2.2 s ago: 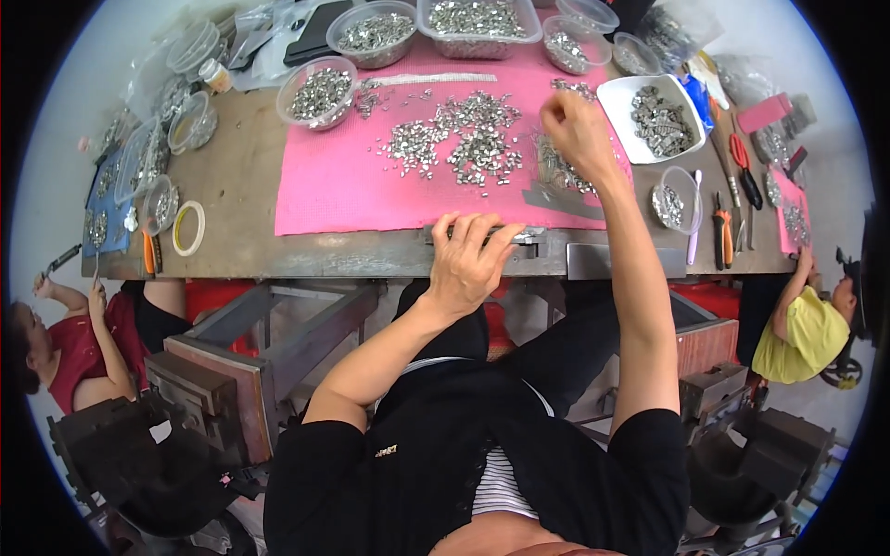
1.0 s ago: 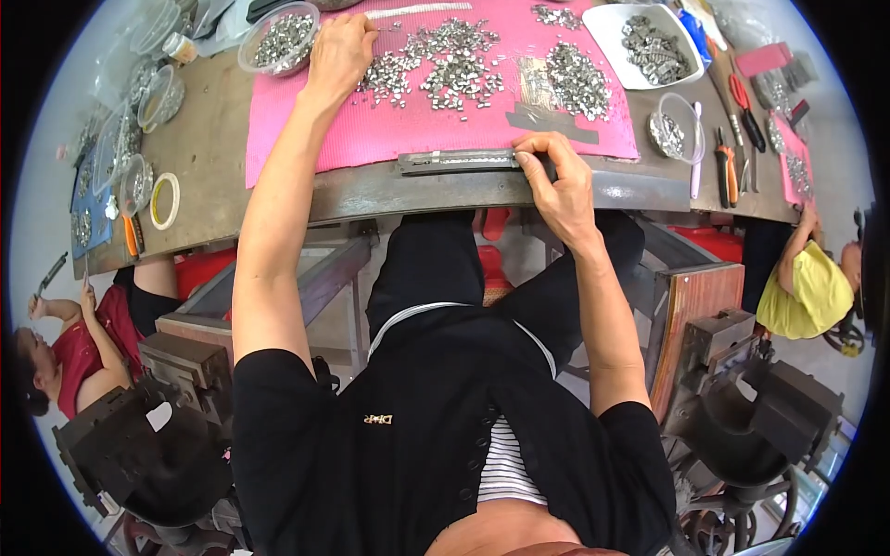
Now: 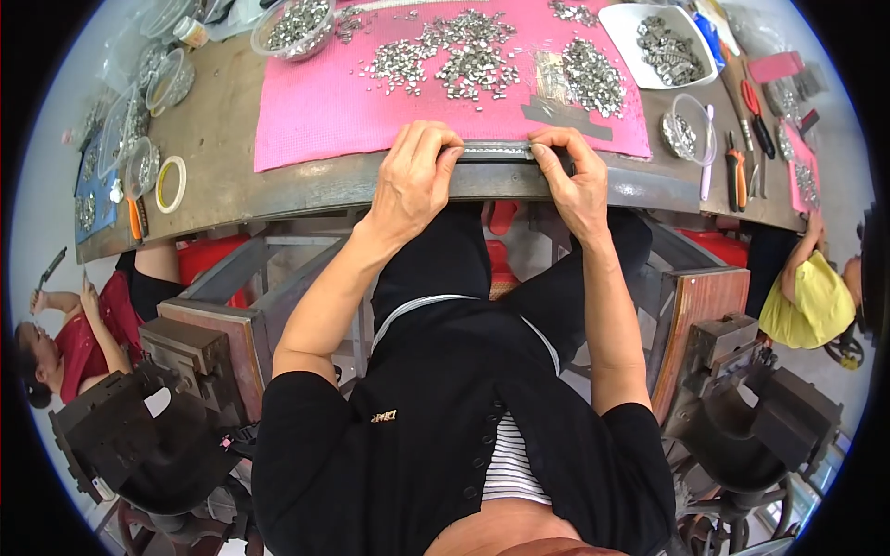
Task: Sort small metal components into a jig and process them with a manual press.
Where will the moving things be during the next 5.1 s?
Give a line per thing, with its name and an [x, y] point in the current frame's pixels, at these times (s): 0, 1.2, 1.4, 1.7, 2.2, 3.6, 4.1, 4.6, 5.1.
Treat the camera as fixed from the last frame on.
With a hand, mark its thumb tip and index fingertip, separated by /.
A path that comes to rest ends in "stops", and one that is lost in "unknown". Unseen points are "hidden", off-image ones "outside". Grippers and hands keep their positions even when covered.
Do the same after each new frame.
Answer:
small silver metal link: hidden hidden hidden [514, 28] [512, 114] [521, 142] [535, 146] hidden hidden
small silver metal link: hidden hidden hidden hidden [425, 27] [448, 109] [460, 130] [472, 142] hidden
left hand: [454, 150]/[452, 142] [408, 20]/[409, 15] [415, 34]/[412, 30] [413, 29]/[411, 27] [424, 29]/[416, 25] [440, 110]/[437, 102] [451, 129]/[450, 123] [460, 148]/[462, 139] [426, 89]/[430, 77]
right hand: [536, 147]/[538, 143] [514, 27]/[510, 21] [509, 29]/[510, 26] [519, 28]/[522, 29] [518, 120]/[522, 113] [527, 146]/[529, 142] [539, 147]/[536, 136] [541, 134]/[538, 126] [521, 29]/[518, 21]

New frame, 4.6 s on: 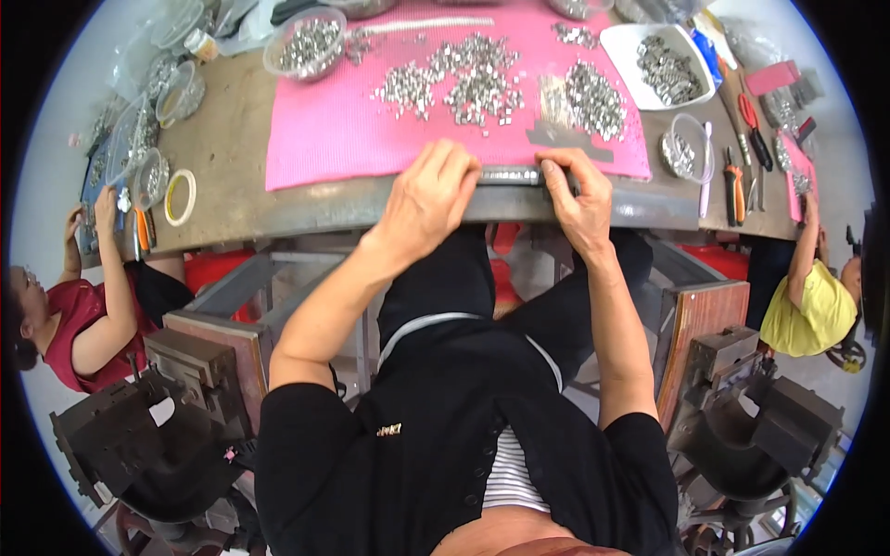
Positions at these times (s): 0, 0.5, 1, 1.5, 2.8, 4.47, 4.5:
small silver metal link: hidden hidden [525, 66] [524, 150] [522, 168] hidden hidden
left hand: [468, 175]/[470, 166] [435, 116]/[439, 105] [419, 45]/[409, 42] [432, 116]/[427, 113] [439, 143]/[437, 135] [397, 64]/[399, 54] [400, 57]/[400, 48]
right hand: [545, 161]/[542, 153] [525, 56]/[523, 47] [530, 73]/[533, 70] [532, 150]/[533, 143] [525, 175]/[529, 169] [527, 65]/[529, 60] [528, 67]/[530, 63]

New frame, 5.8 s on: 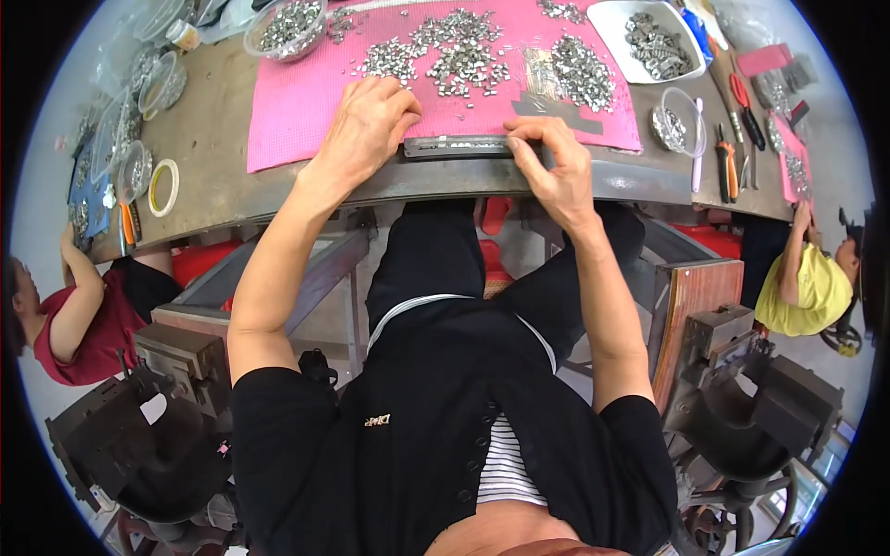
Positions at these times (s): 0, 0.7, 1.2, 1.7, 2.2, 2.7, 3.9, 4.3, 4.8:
thin metal pin: hidden hidden hidden hidden hidden hidden [531, 93] [494, 123] [504, 140]
left hand: [414, 114]/[412, 107] [462, 138]/[463, 129] [469, 148]/[469, 136] [469, 152]/[470, 141] [499, 146]/[493, 125] [516, 77]/[504, 65] [519, 94]/[523, 85] [485, 124]/[485, 118] [495, 139]/[493, 133]
right hand: [512, 141]/[518, 135] [504, 149]/[508, 142] [470, 112]/[463, 103] [492, 31]/[495, 28] [540, 91]/[534, 81] [551, 117]/[546, 107] [548, 115]/[548, 108] [535, 113]/[543, 108] [548, 121]/[550, 116]

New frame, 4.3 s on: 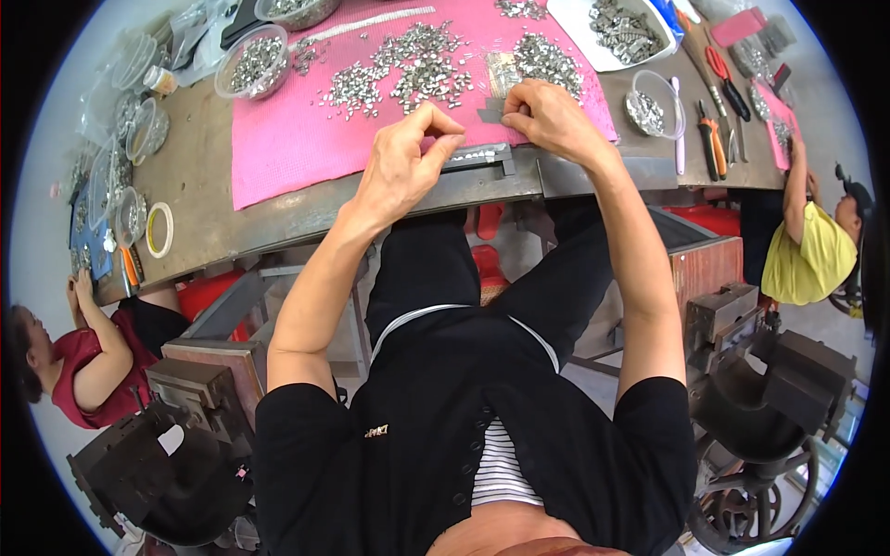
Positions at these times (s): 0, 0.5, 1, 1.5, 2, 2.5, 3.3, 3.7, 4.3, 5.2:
thin metal pin: [463, 135] [475, 150] [476, 151] [476, 154] hidden hidden hidden hidden hidden hidden
small silver metal link: hidden hidden hidden hidden hidden hidden hidden [354, 93] [358, 140] [450, 153]
left hand: [455, 137]/[454, 131] [466, 151]/[463, 145] [464, 159]/[466, 147] [463, 163]/[464, 150] [358, 134]/[356, 121] [311, 112]/[310, 107] [334, 111]/[335, 99] [353, 104]/[349, 96] [351, 143]/[352, 137] [444, 160]/[439, 154]
right hand: [507, 117]/[514, 112] [517, 125]/[519, 119] [489, 148]/[492, 144] [487, 153]/[490, 146] [497, 143]/[488, 126] [495, 97]/[488, 90] [522, 125]/[525, 120] [519, 130]/[524, 124] [492, 155]/[495, 147] [494, 144]/[491, 134]

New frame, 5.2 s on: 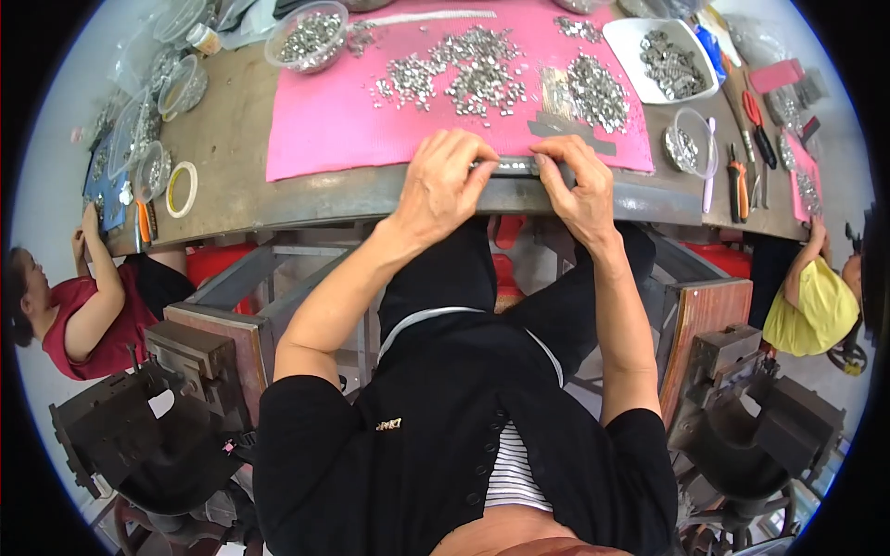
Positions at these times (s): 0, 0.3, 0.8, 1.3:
left hand: [491, 168]/[488, 161] [494, 173]/[493, 165] [382, 107]/[382, 95] [382, 91]/[384, 84]
right hand: [540, 160]/[539, 150] [511, 105]/[506, 97] [402, 85]/[391, 81] [438, 102]/[438, 97]

